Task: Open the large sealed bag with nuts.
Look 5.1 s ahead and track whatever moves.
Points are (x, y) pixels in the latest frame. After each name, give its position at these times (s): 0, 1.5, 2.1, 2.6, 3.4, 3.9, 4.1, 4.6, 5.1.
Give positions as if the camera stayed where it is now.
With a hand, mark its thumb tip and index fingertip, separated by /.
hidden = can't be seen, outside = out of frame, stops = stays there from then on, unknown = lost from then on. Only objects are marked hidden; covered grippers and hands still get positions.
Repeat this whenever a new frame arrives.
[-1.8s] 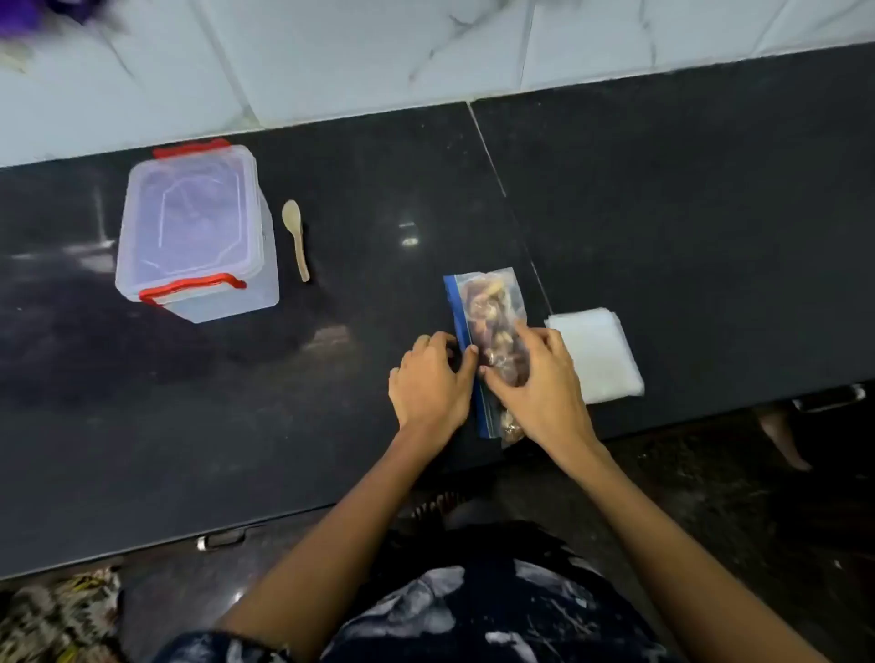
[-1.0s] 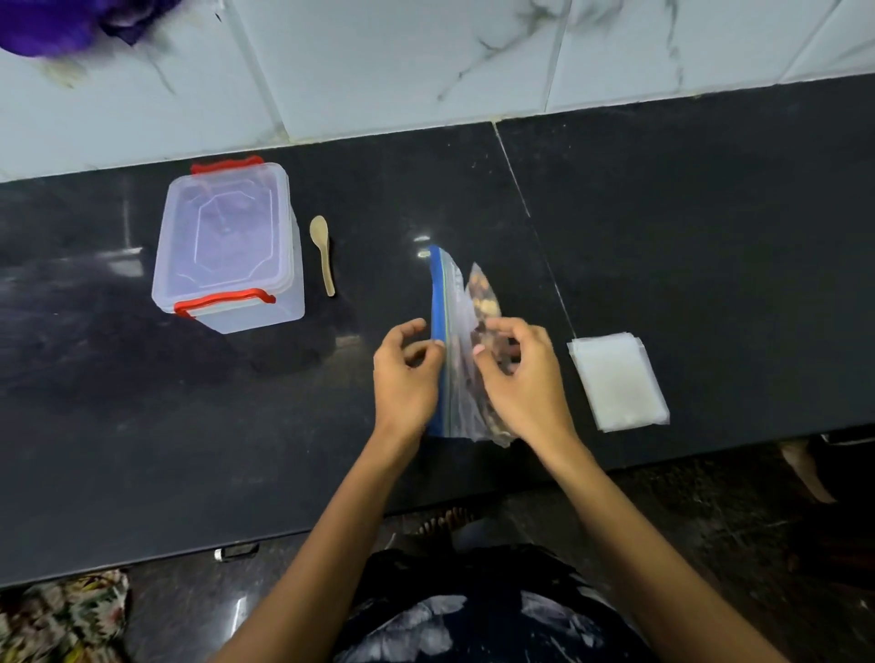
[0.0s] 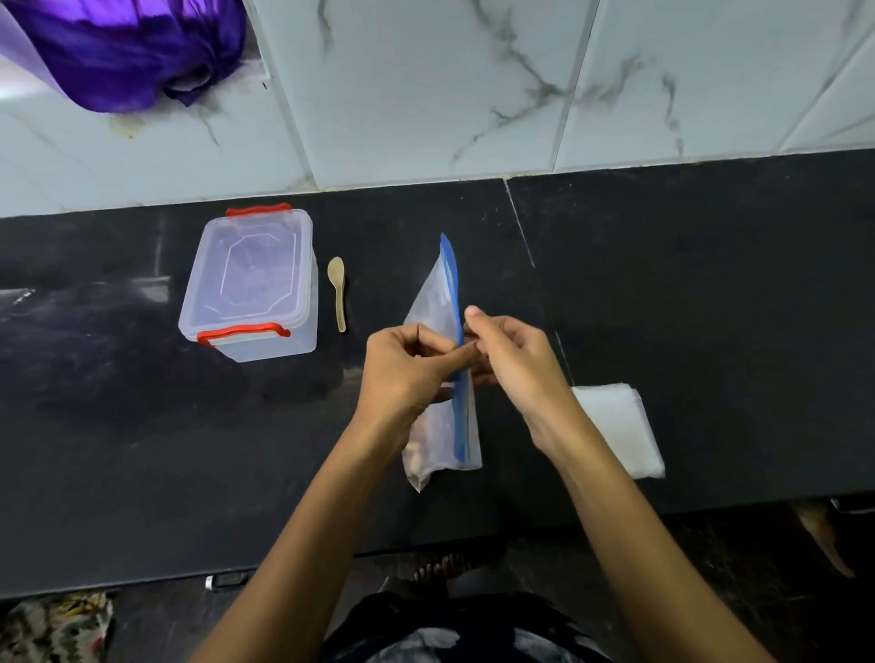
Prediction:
large zip bag of nuts with blue seal: (442, 369) (442, 361) (451, 360) (455, 363) (433, 346) (436, 350) (436, 329) (434, 350) (425, 361)
left hand: (478, 344)/(466, 352) (449, 279)/(457, 284) (438, 259)/(432, 280) (450, 290)/(438, 310) (382, 313)/(362, 282) (409, 365)/(389, 307) (438, 365)/(386, 284) (421, 395)/(423, 389) (385, 393)/(395, 385)
right hand: (467, 309)/(454, 335) (454, 284)/(452, 285) (466, 263)/(469, 261) (453, 302)/(457, 293) (482, 335)/(454, 309) (469, 379)/(485, 281) (434, 392)/(488, 273) (459, 401)/(454, 402) (494, 383)/(450, 386)

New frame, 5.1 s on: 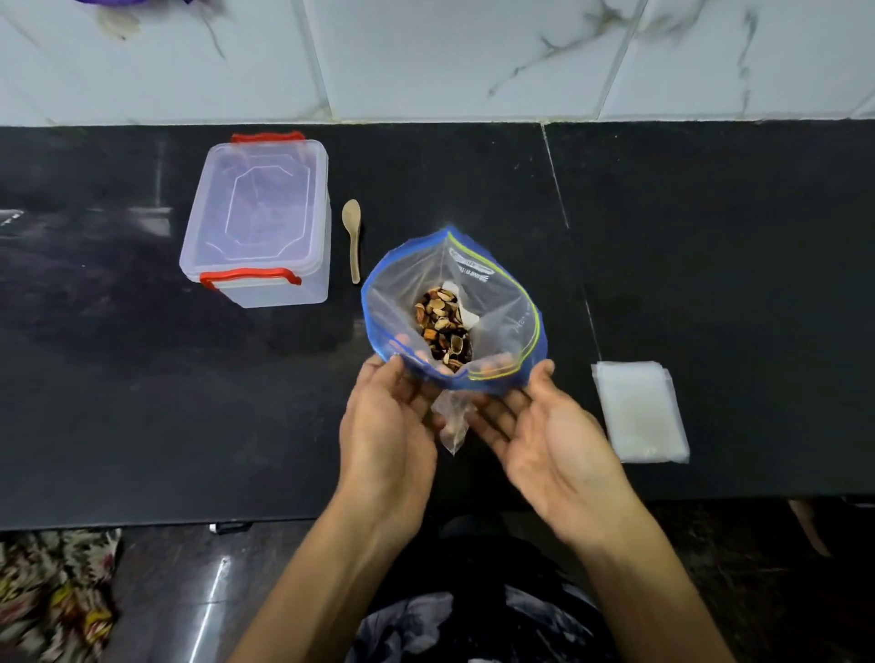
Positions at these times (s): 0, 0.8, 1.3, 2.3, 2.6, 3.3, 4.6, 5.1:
large zip bag of nuts with blue seal: (454, 325) (467, 331) (467, 338) (477, 337) (477, 343) (476, 344) (476, 337) (474, 323)
left hand: (407, 358)/(422, 351) (403, 304)/(433, 329) (446, 247)/(419, 238) (454, 236)/(456, 251) (470, 231)/(467, 260) (471, 236)/(455, 240) (415, 276)/(424, 301) (430, 305)/(424, 342)
right hand: (527, 355)/(477, 354) (534, 285)/(500, 320) (518, 258)/(515, 280) (490, 252)/(491, 264) (470, 229)/(469, 264) (507, 241)/(485, 274) (537, 294)/(523, 302) (522, 315)/(537, 337)

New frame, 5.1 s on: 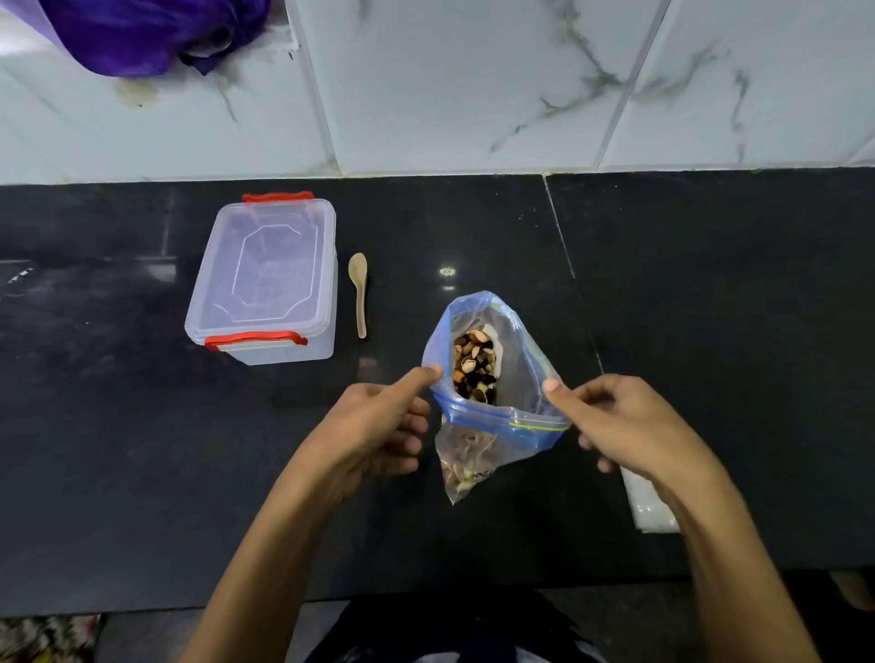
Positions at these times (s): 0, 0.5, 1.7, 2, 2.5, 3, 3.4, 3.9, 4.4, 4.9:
large zip bag of nuts with blue seal: (487, 388) (473, 401) (483, 398) (485, 405) (494, 407) (489, 401) (496, 402) (494, 380) (491, 365) (488, 365)
left hand: (441, 371)/(435, 410) (410, 380)/(450, 393) (451, 406)/(466, 412) (460, 364)/(417, 363) (475, 315)/(451, 294) (455, 310)/(477, 346) (450, 302)/(448, 353) (452, 330)/(479, 353) (444, 350)/(457, 341) (481, 372)/(483, 387)
right hand: (537, 381)/(552, 400) (545, 385)/(526, 381) (541, 401)/(512, 399) (525, 363)/(531, 376) (512, 314)/(517, 307) (507, 319)/(497, 339) (533, 322)/(520, 345) (526, 324)/(500, 338) (546, 353)/(526, 347) (523, 381)/(523, 377)

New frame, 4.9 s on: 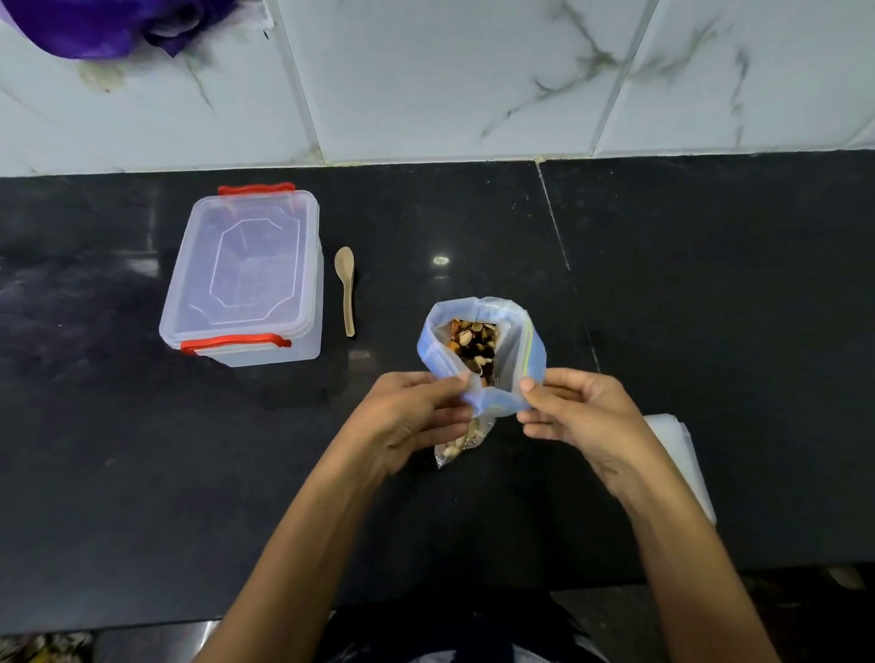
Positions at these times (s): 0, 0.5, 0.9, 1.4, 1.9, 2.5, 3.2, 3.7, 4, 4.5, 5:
large zip bag of nuts with blue seal: (480, 366) (491, 390) (504, 394) (497, 400) (498, 397) (498, 395) (490, 406) (492, 415) (487, 410) (491, 414) (496, 423)
left hand: (473, 374)/(475, 389) (485, 394)/(519, 390) (533, 455)/(499, 428) (470, 338)/(416, 316) (467, 332)/(468, 342) (447, 340)/(472, 362) (447, 404)/(456, 400) (473, 431)/(487, 443) (456, 445)/(477, 433) (479, 459)/(501, 458) (530, 488)/(477, 461)
right hand: (517, 383)/(516, 377) (532, 395)/(508, 386) (544, 369)/(492, 382) (529, 332)/(536, 319) (527, 324)/(518, 344) (545, 356)/(523, 355) (534, 403)/(527, 388) (532, 430)/(524, 433) (522, 453)/(510, 436) (539, 441)/(499, 436) (514, 456)/(536, 451)

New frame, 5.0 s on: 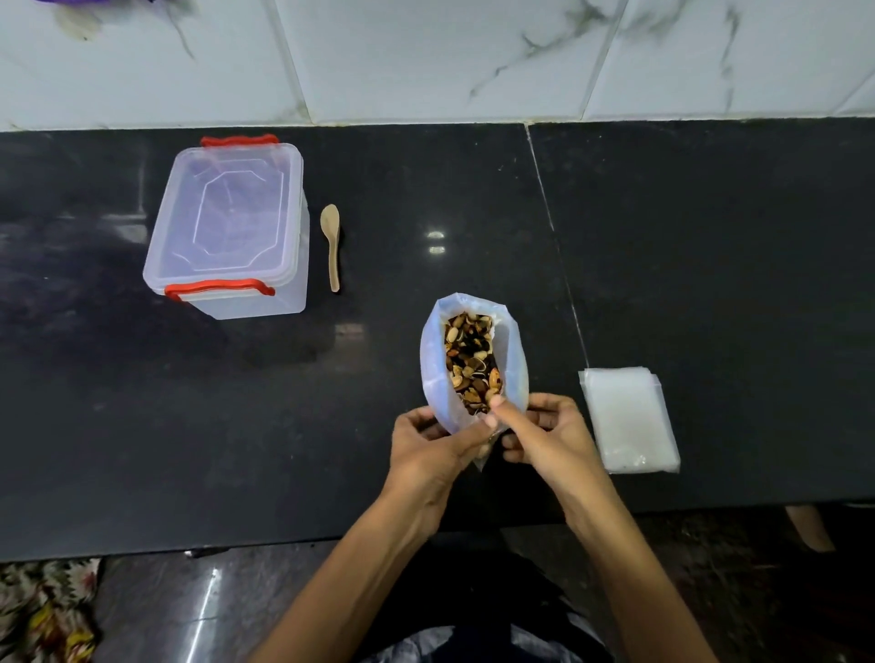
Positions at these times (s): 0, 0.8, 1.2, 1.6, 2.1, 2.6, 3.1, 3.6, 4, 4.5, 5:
large zip bag of nuts with blue seal: (473, 369) (473, 389) (483, 391) (485, 390) (486, 393) (488, 384) (480, 389) (473, 375) (478, 378) (478, 375) (490, 392)
left hand: (501, 424)/(456, 407) (447, 413)/(434, 397) (436, 381)/(458, 394) (448, 305)/(456, 322) (465, 291)/(443, 341) (441, 377)/(459, 380) (456, 403)/(463, 419) (461, 384)/(469, 434) (478, 443)/(484, 435) (506, 407)/(506, 446) (456, 404)/(459, 436)
right hand: (489, 398)/(512, 397) (546, 404)/(526, 398) (533, 370)/(513, 390) (507, 310)/(504, 340) (503, 312)/(508, 330) (527, 372)/(504, 381) (516, 400)/(517, 402) (505, 394)/(512, 423) (496, 420)/(488, 416) (518, 385)/(498, 408) (539, 379)/(538, 405)

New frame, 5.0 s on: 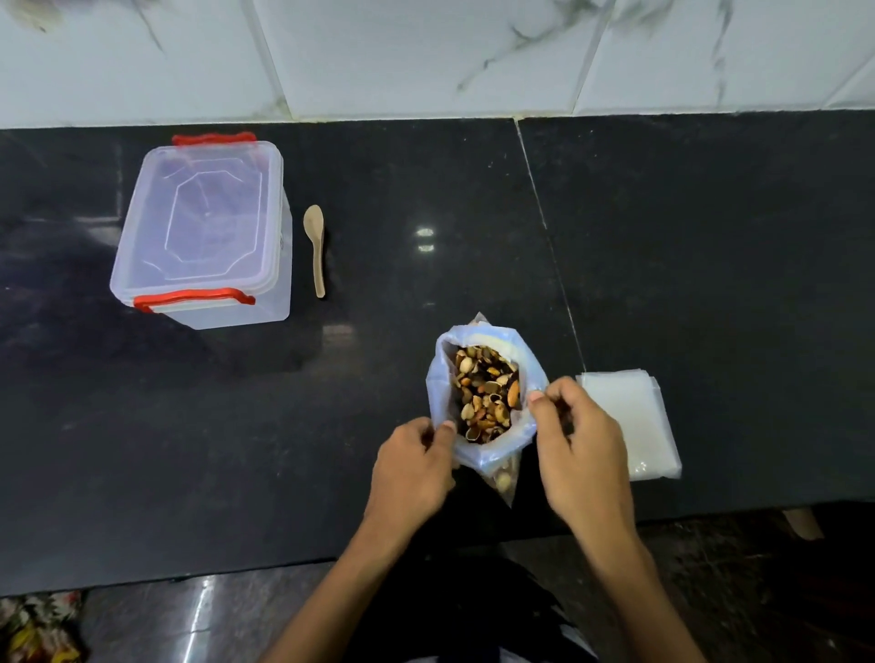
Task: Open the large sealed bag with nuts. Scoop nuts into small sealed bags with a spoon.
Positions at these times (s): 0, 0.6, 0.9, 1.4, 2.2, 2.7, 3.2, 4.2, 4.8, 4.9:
large zip bag of nuts with blue seal: (485, 401) (490, 412) (497, 413) (521, 407) (515, 392) stops
small wooden spoon: (317, 250) (317, 250) (317, 250) (317, 250) (317, 250) (317, 250) (317, 250) (432, 279) (556, 393) (555, 392)
left hand: (449, 414)/(453, 447) (449, 425)/(442, 433) (456, 398)/(450, 408) (476, 398)/(484, 397) (466, 382)/(473, 381) (398, 361)/(399, 349) (289, 326)/(292, 310) (346, 330)/(343, 306) (409, 336)/(407, 316) (412, 337)/(408, 314)
right hand: (537, 388)/(536, 415) (545, 407)/(545, 434) (558, 404)/(557, 403) (591, 397)/(578, 400) (584, 377)/(570, 379) (570, 357)/(561, 353) (444, 287)/(436, 285) (485, 326)/(481, 334) (607, 430)/(611, 438) (623, 427)/(622, 435)

